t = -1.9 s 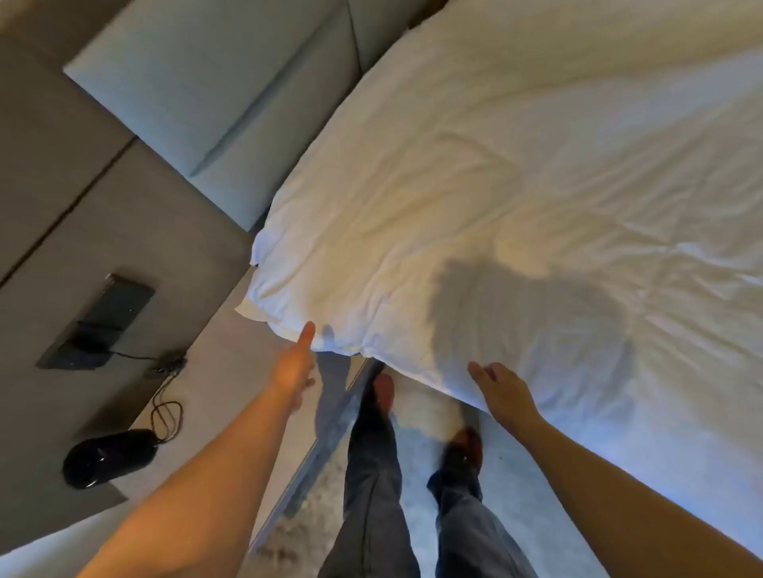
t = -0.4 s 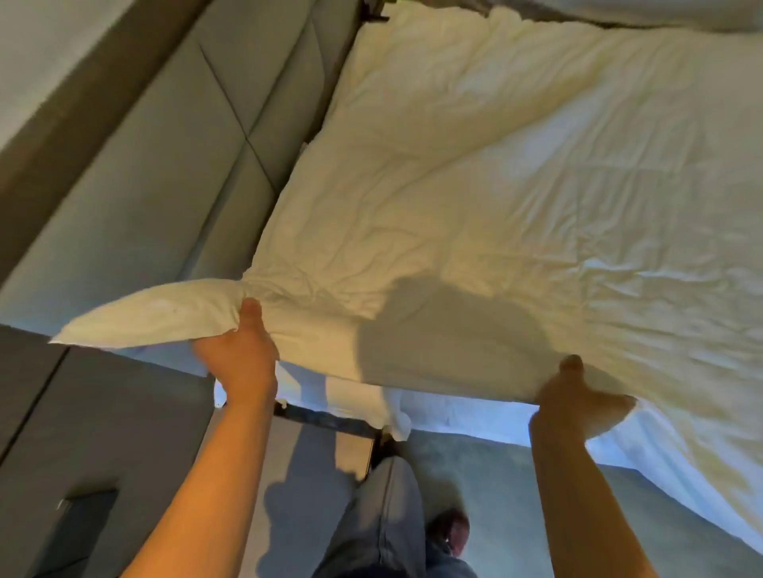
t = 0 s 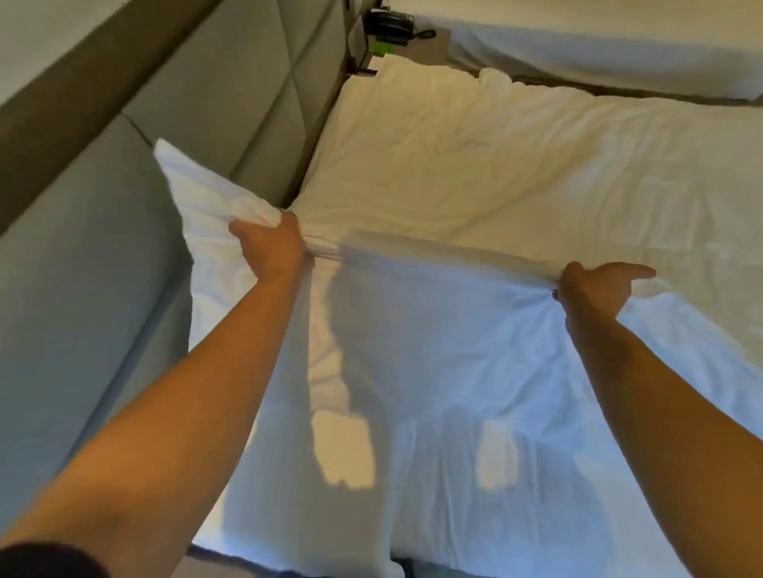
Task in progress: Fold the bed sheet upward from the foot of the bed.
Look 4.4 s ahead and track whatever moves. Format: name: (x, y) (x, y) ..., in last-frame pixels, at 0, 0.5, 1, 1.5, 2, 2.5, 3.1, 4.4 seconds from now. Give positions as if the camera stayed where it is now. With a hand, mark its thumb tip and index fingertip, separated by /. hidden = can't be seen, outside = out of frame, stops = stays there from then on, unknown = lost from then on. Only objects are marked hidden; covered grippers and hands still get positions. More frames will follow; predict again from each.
white duvet (bed sheet): (525, 226) (459, 245) (450, 242) (428, 242) (431, 240) (462, 235) (572, 276) (646, 275)
left hand: (288, 210)/(239, 220) (290, 307)/(233, 293) (263, 315)/(228, 341) (250, 328)/(219, 341) (282, 231)/(260, 243) (302, 221)/(272, 211) (464, 294)/(449, 268) (606, 304)/(587, 290)
right hand: (575, 265)/(649, 269) (474, 297)/(495, 284) (429, 265)/(454, 270) (436, 214)/(466, 231) (438, 236)/(447, 258) (445, 242)/(457, 229) (688, 403)/(647, 397) outside

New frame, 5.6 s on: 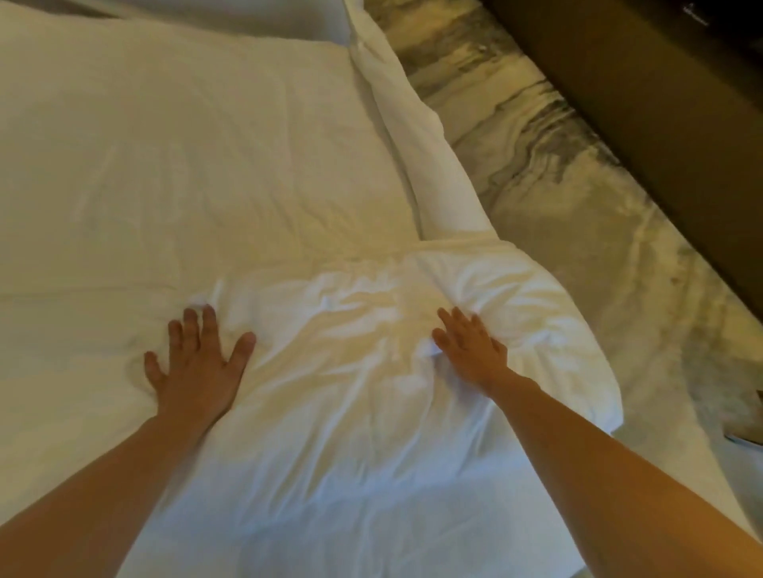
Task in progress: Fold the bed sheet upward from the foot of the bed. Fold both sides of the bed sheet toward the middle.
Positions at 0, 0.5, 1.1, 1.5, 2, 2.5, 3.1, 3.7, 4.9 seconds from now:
white duvet (bed sheet): (262, 250) (325, 253) (444, 281) (527, 289) (427, 279) (419, 262) (431, 256) (458, 244) (392, 189)
left hand: (245, 335)/(207, 310) (380, 353)/(351, 315) (461, 358)/(420, 345) (507, 357)/(468, 337) (513, 375)/(469, 357) (490, 256)/(456, 239) (465, 252)/(431, 246) (482, 256)/(453, 248) (471, 189)/(445, 175)
right hand: (437, 331)/(442, 309) (637, 383)/(643, 399) (624, 389)/(613, 362) (746, 341)/(717, 318) (646, 365)/(621, 350) (604, 271)/(576, 293) (557, 255)/(534, 276) (557, 239)/(529, 260) (514, 149)/(511, 141)

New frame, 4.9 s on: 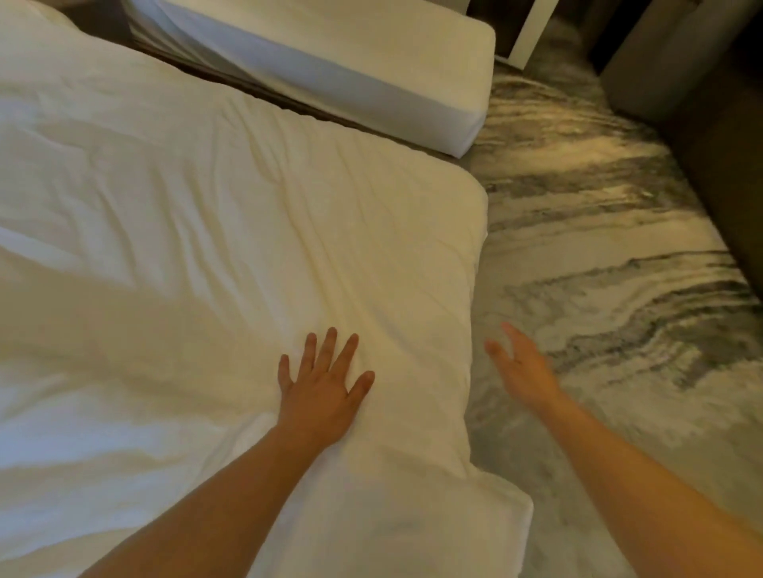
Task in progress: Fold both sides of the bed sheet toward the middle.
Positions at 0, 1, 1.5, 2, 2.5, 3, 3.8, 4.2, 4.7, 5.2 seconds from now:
white duvet (bed sheet): (227, 322) (314, 249) (291, 268) (228, 303) (230, 283) (238, 281) (259, 332) (265, 347) (224, 359) (106, 374)
left hand: (367, 369)/(352, 330) (363, 313)/(341, 303) (356, 290)/(350, 279) (335, 258)/(319, 268) (348, 259)/(344, 256) (349, 202)/(273, 242) (292, 355)/(288, 352) (209, 309)/(198, 312) (205, 355)/(203, 338) (194, 353)/(209, 350)
right hand: (486, 338)/(504, 323) (451, 197)/(464, 208) (383, 299)/(388, 301) (452, 261)/(408, 298) (387, 233)/(370, 233) (435, 382)/(430, 335) (476, 371)/(467, 378) (487, 372)/(489, 388) (478, 407)/(468, 435) (234, 391)/(269, 360)

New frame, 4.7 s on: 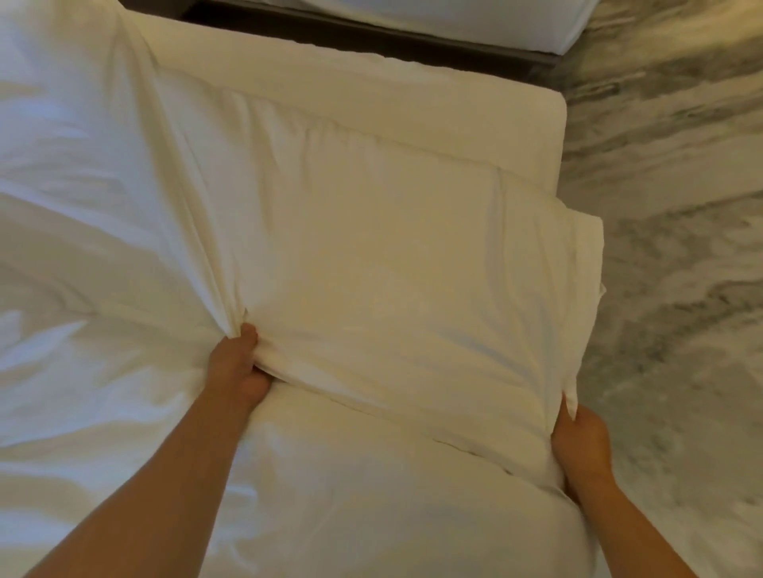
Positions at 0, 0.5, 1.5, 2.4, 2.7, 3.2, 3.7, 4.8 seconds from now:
white duvet (bed sheet): (274, 334) (180, 345) (229, 334) (92, 305) (122, 317) (54, 300) (46, 290) outside
left hand: (260, 327)/(257, 311) (249, 326)/(265, 321) (219, 251)/(198, 252) (132, 300)/(155, 305) (128, 239)/(100, 233) outside/(4, 229) (26, 214)/outside outside
right hand: (562, 390)/(547, 421) (283, 367)/(316, 334) (297, 375)/(329, 344) (142, 299)/(157, 301) (165, 328)/(200, 334) (166, 324)/(197, 330) (97, 290)/(134, 296) outside/(18, 263)

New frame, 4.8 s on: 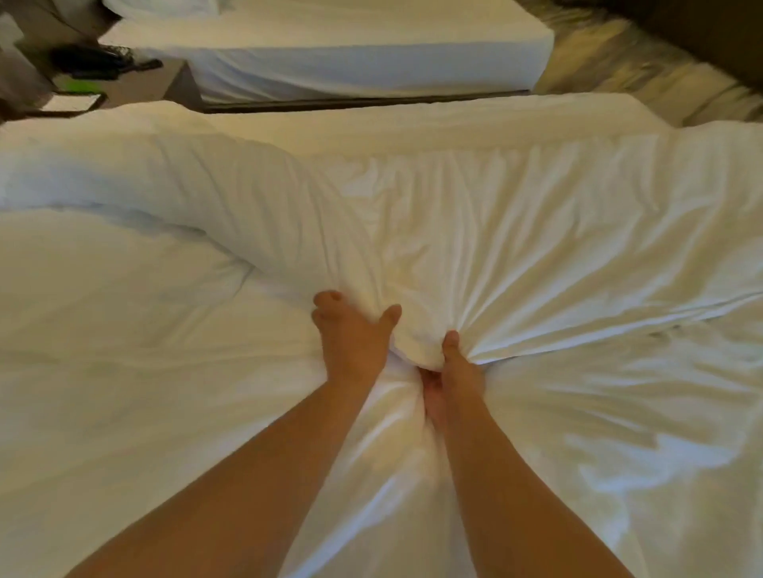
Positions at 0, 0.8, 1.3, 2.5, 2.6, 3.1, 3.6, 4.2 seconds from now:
white duvet (bed sheet): (393, 358) (308, 345) (313, 348) (172, 355) (142, 372) (129, 369) (81, 395) (20, 380)
left hand: (395, 308)/(344, 301) (285, 331)/(306, 317) (302, 258)/(233, 220) outside/(17, 279) outside/(28, 324) (77, 234)/(29, 198) outside outside
right hand: (442, 328)/(433, 337) (448, 325)/(446, 324) (372, 340)/(375, 335) (238, 314)/(217, 321) (183, 315)/(166, 323) (183, 357)/(174, 353) (196, 355)/(181, 350) (211, 353)/(205, 345)

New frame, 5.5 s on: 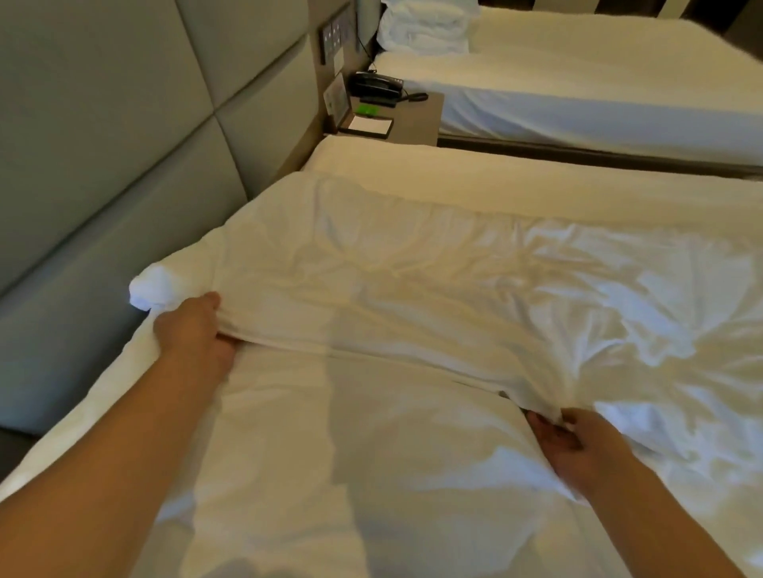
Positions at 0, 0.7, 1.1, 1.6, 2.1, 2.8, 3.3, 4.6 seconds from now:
white duvet (bed sheet): (429, 381) (399, 389) (413, 393) (417, 396) (625, 459) outside (738, 489) outside
left hand: (226, 295)/(198, 292) (210, 279)/(166, 285) (226, 297)/(179, 325) (249, 297)/(227, 325) (544, 280)/(498, 258) outside outside outside
right hand: (555, 417)/(541, 408) (510, 343)/(538, 328) (283, 350)/(323, 314) (302, 345)/(331, 316) (564, 210)/(492, 263) (638, 358)/(633, 345) (618, 336)/(645, 328) outside

